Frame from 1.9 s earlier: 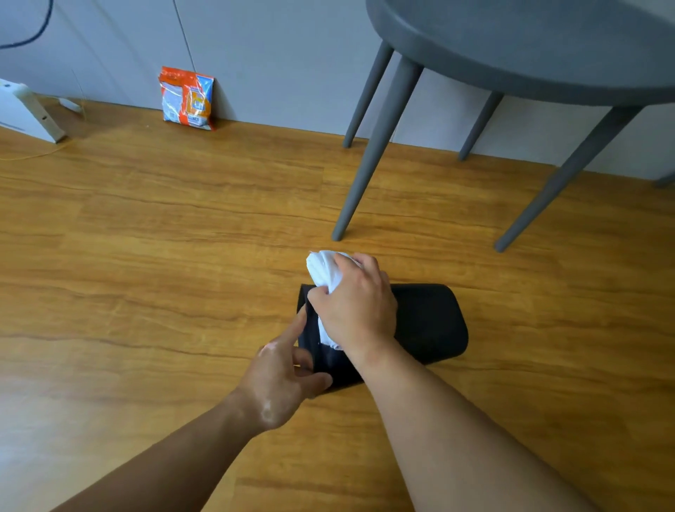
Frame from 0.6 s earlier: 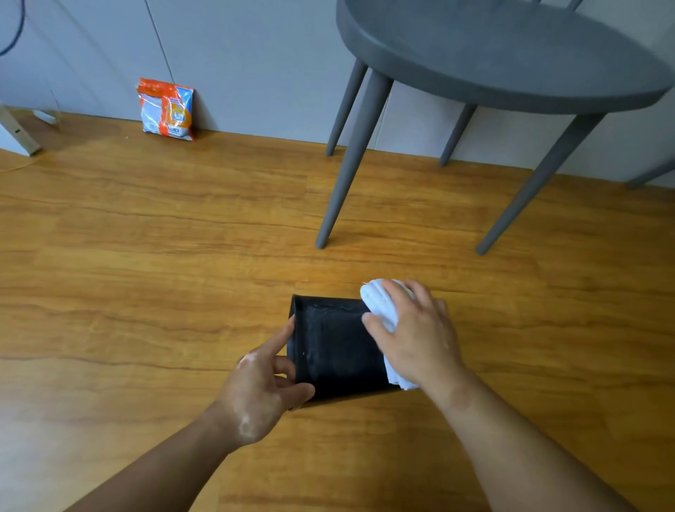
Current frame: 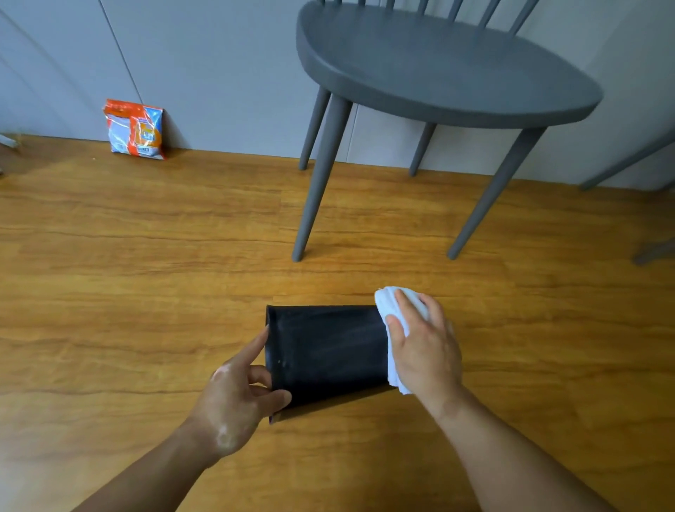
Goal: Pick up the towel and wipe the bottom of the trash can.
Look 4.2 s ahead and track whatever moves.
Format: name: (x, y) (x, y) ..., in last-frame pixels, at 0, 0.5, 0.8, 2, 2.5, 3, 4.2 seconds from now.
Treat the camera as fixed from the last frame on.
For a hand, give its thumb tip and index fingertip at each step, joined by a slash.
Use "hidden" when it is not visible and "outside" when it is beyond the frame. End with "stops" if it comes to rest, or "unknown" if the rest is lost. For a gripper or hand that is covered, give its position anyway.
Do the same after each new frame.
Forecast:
white towel: (399, 336) (395, 283) (397, 265) (373, 265) (417, 269) (379, 315) (367, 325)
black plastic trash can: (346, 354) (364, 369) stops
left hand: (287, 398)/(269, 323) (361, 280)/(327, 225) (405, 307)/(411, 252) (378, 337)/(384, 226) (403, 357)/(392, 291) (375, 262)/(379, 251) (338, 296)/(332, 282)
right hand: (392, 319)/(395, 296) (415, 237)/(406, 224) (398, 218)/(390, 186) (422, 288)/(379, 244) (470, 143)/(452, 123) (396, 283)/(415, 194) (388, 316)/(394, 243)

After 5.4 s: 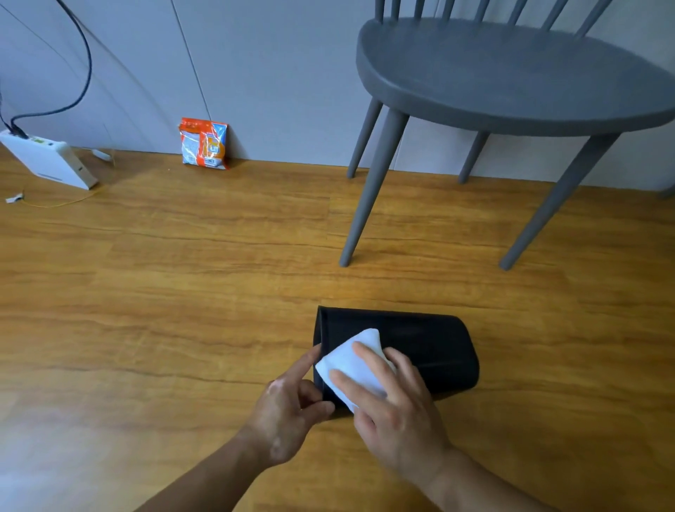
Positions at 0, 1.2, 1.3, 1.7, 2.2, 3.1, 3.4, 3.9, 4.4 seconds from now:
white towel: (353, 367) (346, 361) (352, 360) (346, 357) (357, 349) (450, 368) (375, 357) (468, 385) (444, 385)
black plastic trash can: (399, 354) (417, 357) (418, 361) (416, 360) (421, 365) (394, 372) (416, 357) (399, 369) (372, 400)
left hand: (330, 402)/(328, 340) (336, 417)/(326, 348) (335, 424)/(327, 355) (339, 417)/(328, 350) (336, 423)/(339, 351) (333, 428)/(329, 352) (338, 423)/(341, 352) (337, 418)/(333, 346) (313, 357)/(316, 340)
right hand: (366, 403)/(338, 372) (341, 347)/(336, 314) (345, 317)/(342, 295) (338, 367)/(331, 333) (346, 371)/(344, 336) (454, 357)/(453, 329) (365, 388)/(361, 349) (483, 361)/(483, 333) (456, 350)/(449, 321)

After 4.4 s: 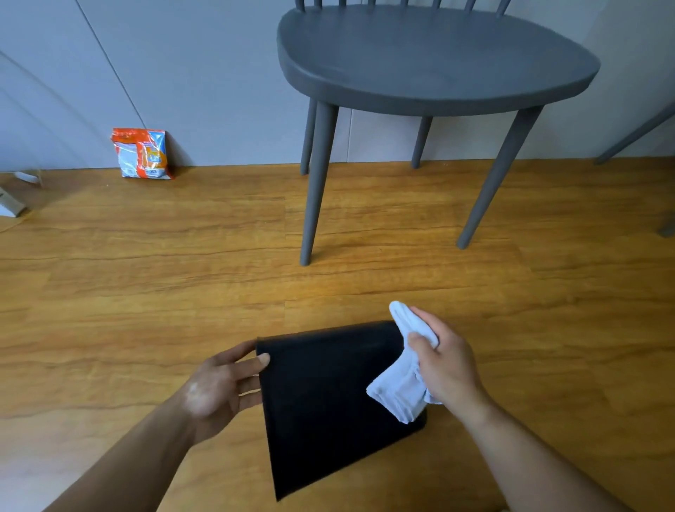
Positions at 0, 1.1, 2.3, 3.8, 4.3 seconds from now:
white towel: (405, 372) (389, 381) (331, 374) (333, 385) (328, 358)
black plastic trash can: (335, 399) (331, 397) (329, 436) stops
left hand: (269, 365)/(275, 346) (261, 393)/(255, 349) (325, 352)/(351, 328) (321, 356)/(343, 339) (323, 373)/(303, 328)
right hand: (414, 335)/(405, 307) (386, 371)/(382, 338) (337, 330)/(332, 302) (355, 325)/(352, 317) (339, 361)/(338, 316)

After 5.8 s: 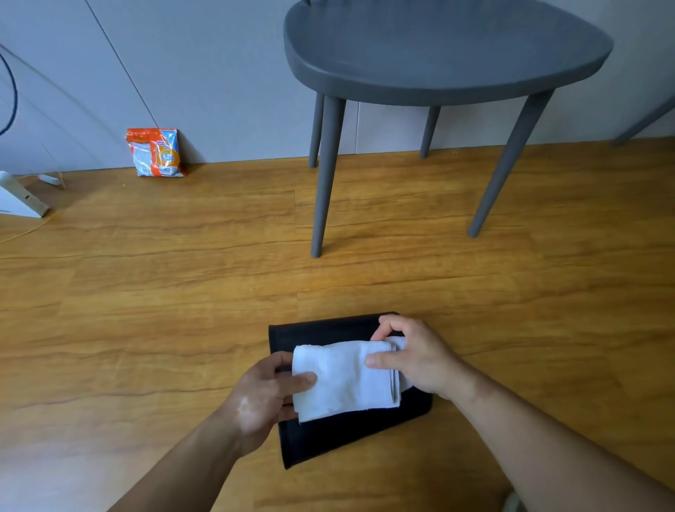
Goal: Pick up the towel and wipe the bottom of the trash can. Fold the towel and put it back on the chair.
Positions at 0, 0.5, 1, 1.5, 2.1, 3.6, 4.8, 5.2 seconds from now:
white towel: (346, 379) (342, 378) (336, 383) (342, 381) (350, 375) (422, 51) (420, 42) (420, 42)
left hand: (315, 378)/(314, 370) (309, 366)/(284, 341) (333, 438)/(331, 372) (315, 373)/(298, 369) (318, 377)/(318, 361) (379, 33)/(367, 45) (406, 64)/(392, 16) (402, 46)/outside
right hand: (365, 362)/(377, 349) (372, 349)/(374, 331) (350, 419)/(343, 365) (365, 380)/(384, 368) (382, 371)/(376, 341) (465, 35)/(463, 45) (441, 60)/(438, 12) (452, 54)/outside

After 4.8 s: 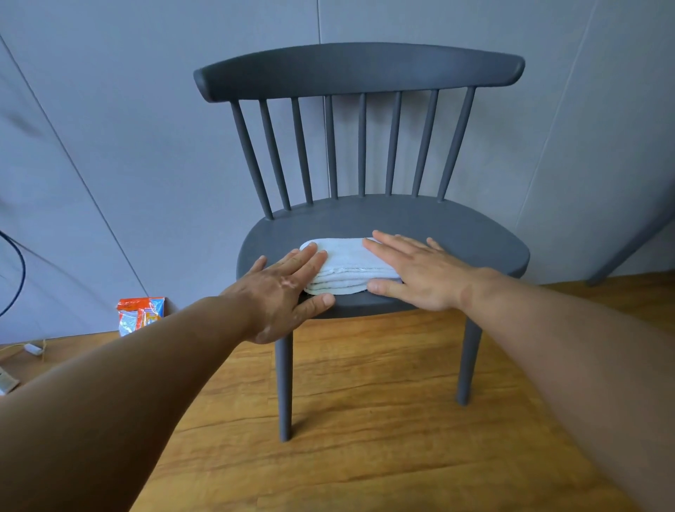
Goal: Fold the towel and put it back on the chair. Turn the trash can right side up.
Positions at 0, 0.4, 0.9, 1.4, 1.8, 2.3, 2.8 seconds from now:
left hand: (330, 298)/(324, 248) (317, 295)/(309, 241) outside outside outside outside outside
right hand: (370, 283)/(367, 238) (369, 292)/(364, 230) outside/(305, 506) outside outside outside outside/(250, 479)

